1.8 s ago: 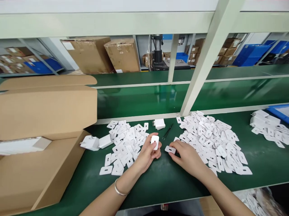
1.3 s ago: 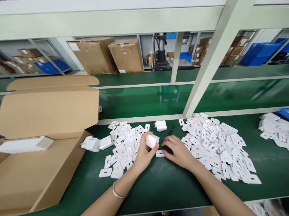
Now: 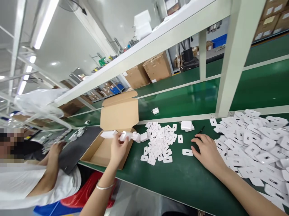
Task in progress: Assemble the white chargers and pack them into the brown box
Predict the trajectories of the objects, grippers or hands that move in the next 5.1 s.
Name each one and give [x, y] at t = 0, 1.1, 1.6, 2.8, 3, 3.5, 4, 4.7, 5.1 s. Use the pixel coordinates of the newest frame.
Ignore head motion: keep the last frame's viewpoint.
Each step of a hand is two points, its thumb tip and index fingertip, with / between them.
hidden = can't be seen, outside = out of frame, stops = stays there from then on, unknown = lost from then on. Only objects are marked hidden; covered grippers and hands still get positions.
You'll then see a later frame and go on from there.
white charger: [123, 137] hidden [116, 135] stops
white charger: [186, 125] [186, 125] [186, 125] [180, 147] [181, 148] [184, 150] [181, 149] [194, 141] [195, 141]
white charger: hidden hidden [156, 113] [156, 113] [156, 113] [156, 113] [156, 113] [156, 113] [203, 103]
white slotted charger cover: [187, 152] [187, 152] [188, 151] [192, 141] [186, 148] [185, 152] [181, 152] [195, 144] [195, 145]
right hand: [193, 144]/[192, 142] [190, 145]/[190, 143] [187, 152]/[186, 150] [192, 139]/[191, 139] [187, 144]/[185, 145] [183, 149]/[185, 140] [184, 146]/[181, 143] [198, 140]/[196, 136] [199, 144]/[202, 138]

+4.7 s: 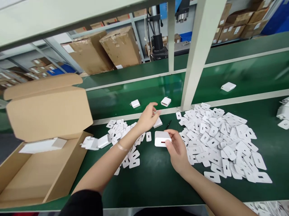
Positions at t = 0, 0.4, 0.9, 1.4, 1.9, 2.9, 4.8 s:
white charger: [162, 139] [163, 138] [162, 140] [171, 133] [154, 141] [152, 146] [48, 141]
white charger: [166, 101] [169, 97] [155, 103] [159, 120] [155, 117] stops
white slotted charger cover: [163, 142] [164, 143] [164, 146] [172, 137] [153, 149] [150, 154] hidden
left hand: [161, 110]/[159, 105] [168, 100]/[169, 95] [156, 106]/[156, 99] [159, 125]/[159, 112] [147, 149]/[154, 137] [146, 150]/[151, 144] [58, 134]/[42, 137]
right hand: [165, 139]/[163, 133] [166, 142]/[169, 135] [166, 143]/[168, 135] [175, 134]/[175, 129] [157, 146]/[155, 134] [149, 149]/[150, 140] [165, 141]/[164, 139]

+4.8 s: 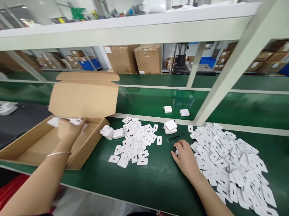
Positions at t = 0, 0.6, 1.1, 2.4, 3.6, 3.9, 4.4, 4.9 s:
white charger: [168, 109] [183, 110] [179, 104] [161, 145] [166, 148] [166, 149] [166, 152] [171, 153]
white charger: hidden hidden hidden [129, 109] [129, 109] [129, 109] [129, 109] [170, 113]
white slotted charger cover: [177, 152] [176, 155] [173, 146] [174, 144] [166, 149] [166, 150] [167, 156] [171, 155]
left hand: [86, 118]/[74, 117] [182, 111]/[180, 105] [178, 103]/[178, 102] [160, 144]/[163, 142] [162, 146]/[168, 145] [163, 147]/[168, 146] [163, 155]/[170, 148] [172, 114]/[173, 110]
right hand: [175, 150]/[173, 148] [173, 153]/[175, 149] [170, 157]/[174, 153] [177, 147]/[175, 148] [169, 150]/[169, 144] [168, 152]/[167, 147] [169, 148]/[165, 145] [173, 149]/[171, 147]

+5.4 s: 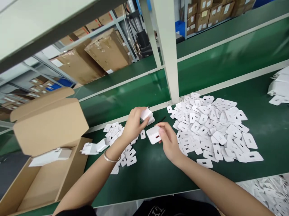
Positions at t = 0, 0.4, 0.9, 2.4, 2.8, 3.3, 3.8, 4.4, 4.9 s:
white charger: [154, 134] [149, 135] [141, 138] [149, 143] [145, 147] stops
white charger: [145, 114] [145, 112] [145, 112] [145, 112] [145, 112] [131, 119] [141, 136] [146, 141] [140, 142]
white slotted charger cover: [156, 137] [153, 138] [147, 141] hidden hidden hidden hidden hidden hidden
white slotted charger cover: hidden hidden hidden [165, 129] [167, 131] [168, 135] [160, 129] [144, 141] [141, 147]
left hand: [146, 116]/[145, 109] [145, 141]/[149, 127] [141, 141]/[149, 132] [152, 147]/[151, 138] [141, 127]/[134, 119] [136, 123]/[125, 114] [142, 140]/[132, 126] [144, 144]/[146, 131] [139, 146]/[137, 133]
right hand: [158, 127]/[155, 129] [153, 129]/[154, 127] [147, 136]/[147, 133] [162, 127]/[159, 126] [164, 134]/[166, 128] [166, 134]/[167, 131] [156, 126]/[160, 129] [144, 138]/[144, 138] [140, 144]/[143, 136]

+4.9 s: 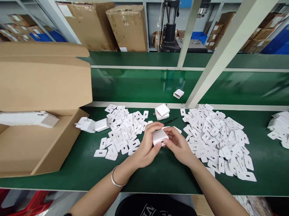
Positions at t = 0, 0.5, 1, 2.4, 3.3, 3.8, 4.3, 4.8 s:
white charger: [162, 110] [162, 110] [162, 110] [159, 110] [163, 143] [162, 143] [164, 135] [163, 137]
white slotted charger cover: hidden hidden hidden [180, 124] [165, 145] [164, 148] [164, 139] [164, 139]
left hand: [161, 141]/[163, 128] [162, 140]/[170, 134] [160, 137]/[170, 132] [163, 115]/[159, 107] [167, 149]/[170, 126] [167, 151]/[170, 132] [160, 138]/[168, 128] [158, 136]/[166, 129]
right hand: [163, 139]/[163, 132] [167, 138]/[166, 127] [165, 137]/[164, 129] [180, 127]/[180, 123] [166, 149]/[162, 139] [166, 143]/[160, 136] [167, 141]/[171, 127] [167, 141]/[164, 135]

